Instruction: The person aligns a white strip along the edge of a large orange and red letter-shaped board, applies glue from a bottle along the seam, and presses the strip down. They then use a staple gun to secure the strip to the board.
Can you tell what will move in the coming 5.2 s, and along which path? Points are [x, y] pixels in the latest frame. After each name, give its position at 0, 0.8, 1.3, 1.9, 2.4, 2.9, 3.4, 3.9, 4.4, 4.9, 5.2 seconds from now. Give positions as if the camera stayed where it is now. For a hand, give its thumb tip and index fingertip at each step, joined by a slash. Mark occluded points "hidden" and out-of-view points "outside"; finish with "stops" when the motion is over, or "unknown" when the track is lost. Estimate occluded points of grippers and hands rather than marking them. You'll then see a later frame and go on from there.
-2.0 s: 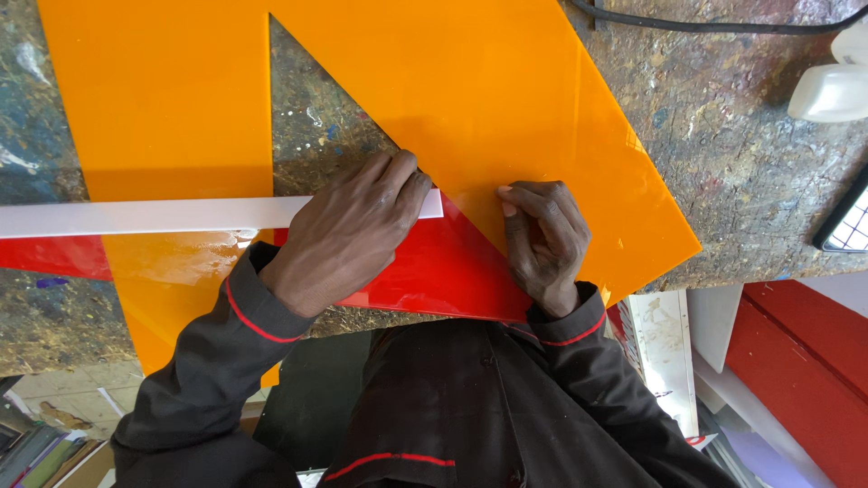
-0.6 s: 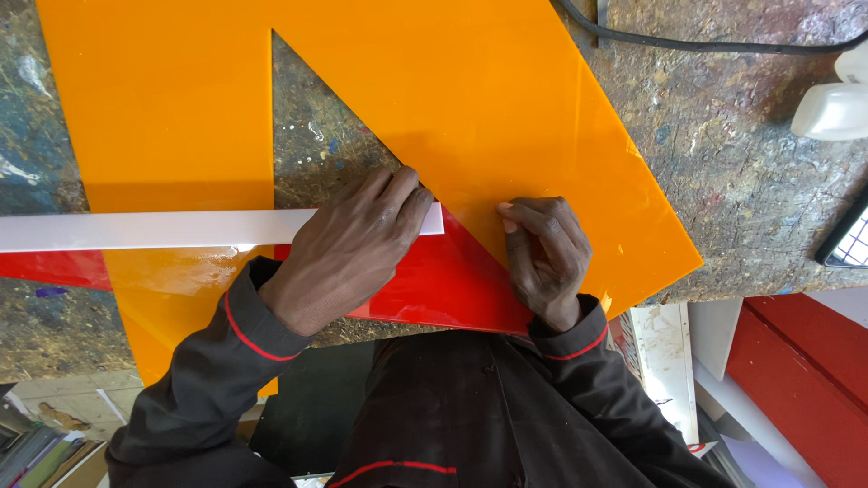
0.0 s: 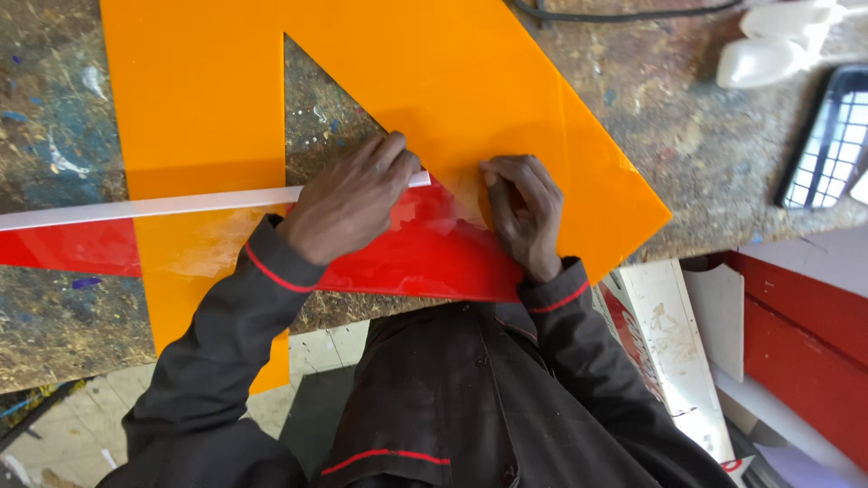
long white strip: [214, 201] [200, 204] [226, 198] [186, 205] [182, 197] [171, 189] [167, 188] [167, 184] [164, 186] [168, 189] [162, 184]
white glue squeeze bottle: [759, 62] [759, 62] [759, 62] [786, 52] [633, 180] [494, 226] [475, 221] [473, 223] [475, 223] [481, 223] [486, 220]
left hand: [369, 186]/[405, 174] [372, 193]/[400, 176] [370, 194]/[406, 177] [375, 174]/[403, 169] [389, 167]/[399, 158] [397, 158]/[400, 155] stops
right hand: [492, 167]/[482, 164] [497, 175]/[487, 168] [580, 144]/[570, 139] [788, 14]/[822, 17] [612, 199]/[635, 161] [475, 233]/[499, 220] [458, 227]/[471, 216] [457, 229]/[468, 223] [460, 230]/[470, 222] [465, 229]/[478, 222] [467, 226]/[482, 218]

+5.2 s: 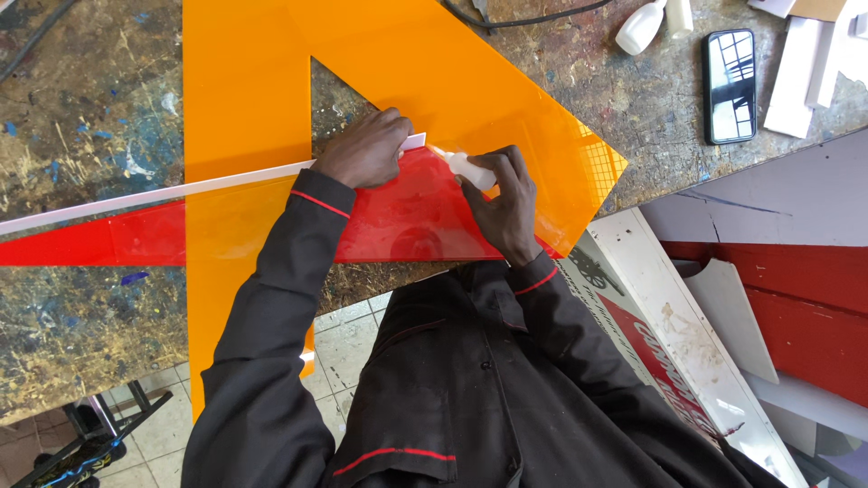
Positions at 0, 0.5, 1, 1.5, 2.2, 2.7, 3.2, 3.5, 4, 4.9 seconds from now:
long white strip: [214, 183] [217, 190] [236, 184] [266, 165] [268, 154] [256, 167] [246, 175] [232, 181] [214, 187] [192, 188]
white glue squeeze bottle: [473, 172] [501, 149] [526, 134] [533, 22] [524, 21] [530, 19] [538, 36] stops
small white spray bottle: [678, 16] [678, 16] [678, 16] [678, 16] [678, 16] [678, 16] [678, 16] [678, 16] [675, 12] [510, 174]
left hand: [401, 152]/[399, 148] [398, 152]/[399, 153] [390, 165]/[395, 158] [388, 154]/[403, 153] [393, 149]/[403, 150] [389, 156]/[404, 156] [382, 157]/[394, 156] [384, 153]/[393, 155] [392, 156]/[393, 148] [396, 153]/[396, 145]
right hand: [459, 173]/[469, 158] [493, 153]/[510, 145] [507, 151]/[535, 134] [528, 42]/[533, 29] [521, 44]/[538, 23] [523, 46]/[534, 24] [519, 62]/[544, 23] [514, 64]/[540, 22] [659, 28]/outside [498, 181]/[497, 175]

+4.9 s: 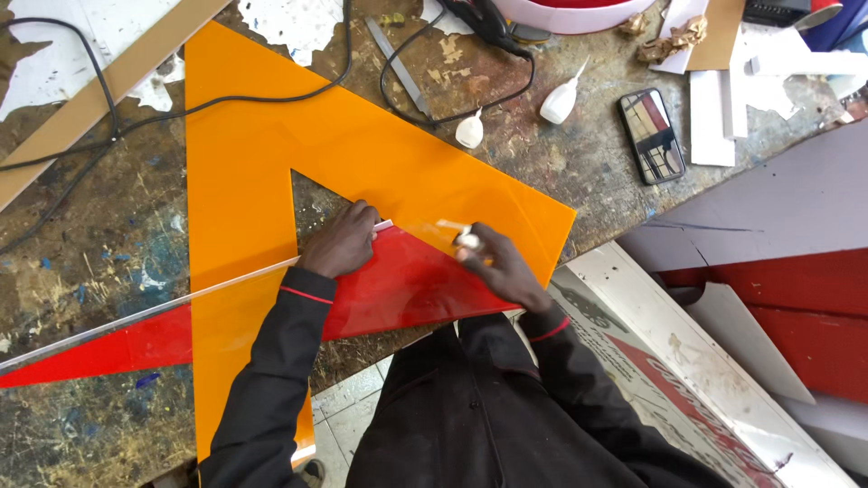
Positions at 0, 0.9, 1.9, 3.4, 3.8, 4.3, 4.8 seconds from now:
small white spray bottle: [468, 241] [471, 248] [549, 164] stops
right hand: [456, 250]/[457, 244] [450, 245]/[464, 247] [445, 212]/[439, 198] [478, 197]/[501, 206] [497, 191]/[517, 209] [529, 204]/[540, 209] [427, 230]/[442, 228]

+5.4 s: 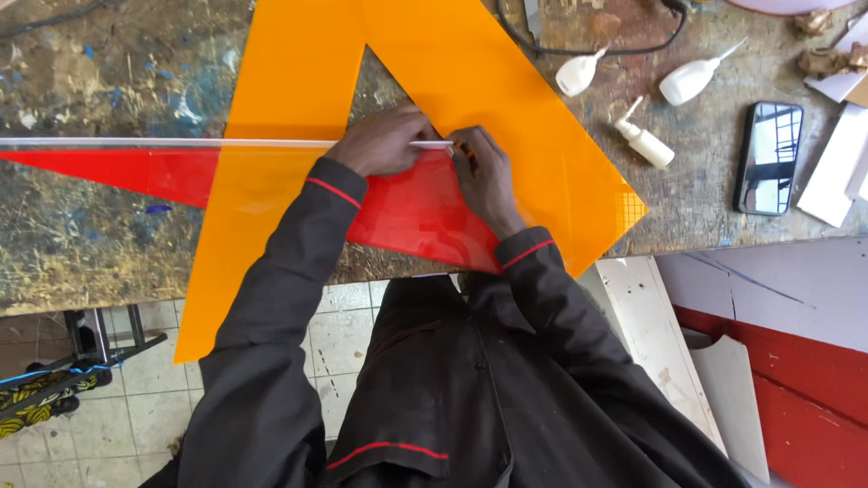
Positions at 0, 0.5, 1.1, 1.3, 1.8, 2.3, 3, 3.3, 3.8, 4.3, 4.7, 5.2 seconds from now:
long white strip: [228, 142] [250, 138] [254, 134] [273, 137] [281, 144] [240, 140] [256, 138] [264, 135] [269, 137] [268, 140] [253, 138] [247, 139]
white glue squeeze bottle: [688, 81] [688, 81] [688, 81] [688, 81] [692, 81] [703, 72] [516, 158] [510, 164] [509, 163] [506, 159] [483, 168] [448, 169]
left hand: [418, 151]/[423, 144] [382, 155]/[376, 149] [386, 149]/[380, 144] [386, 153]/[379, 144] [383, 152]/[376, 146] [385, 148]/[379, 143] [390, 160]/[386, 153] stops
right hand: [451, 145]/[447, 141] [451, 143]/[451, 138] [460, 142]/[453, 135] [467, 146]/[459, 132] [692, 70]/[728, 62] [687, 67]/[721, 56] [506, 161]/[522, 153] [499, 171]/[519, 165] [500, 174]/[518, 170] [492, 171]/[520, 166] [475, 180]/[498, 173] [441, 179]/[459, 168]

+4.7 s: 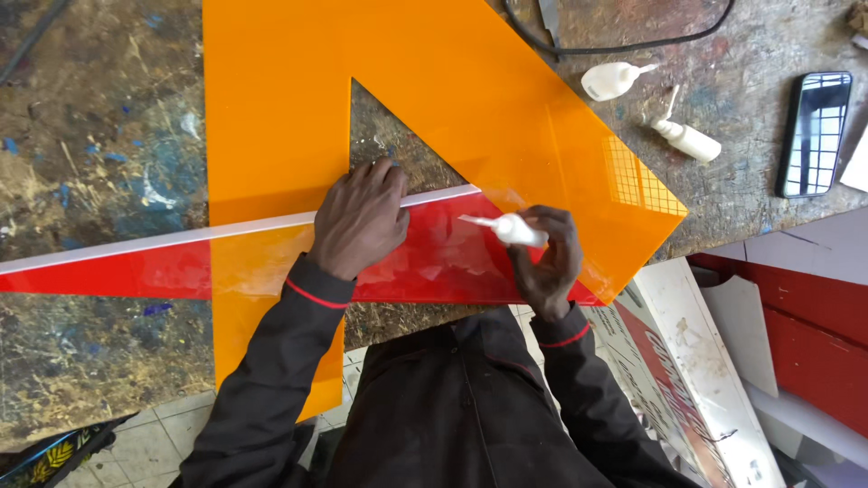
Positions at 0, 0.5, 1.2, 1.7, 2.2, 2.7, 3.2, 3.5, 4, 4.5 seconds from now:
long white strip: [240, 228] [233, 227] [223, 230] [218, 229] [214, 228] [196, 236] [203, 231] [205, 230] [203, 240] [196, 242]
white glue squeeze bottle: [517, 230] [481, 248] [552, 252] [550, 179] [545, 150] [632, 107] [636, 125] stops
left hand: [398, 213]/[393, 204] [397, 209]/[394, 200] [396, 207]/[396, 181] stops
right hand: [503, 234]/[528, 223] [467, 243]/[486, 230] [541, 247]/[564, 241] [535, 172]/[558, 152] [534, 143]/[555, 135] [620, 109]/[641, 101] [556, 171]/[559, 169] [491, 187]/[496, 175] [476, 195]/[475, 184] [482, 193]/[476, 186]

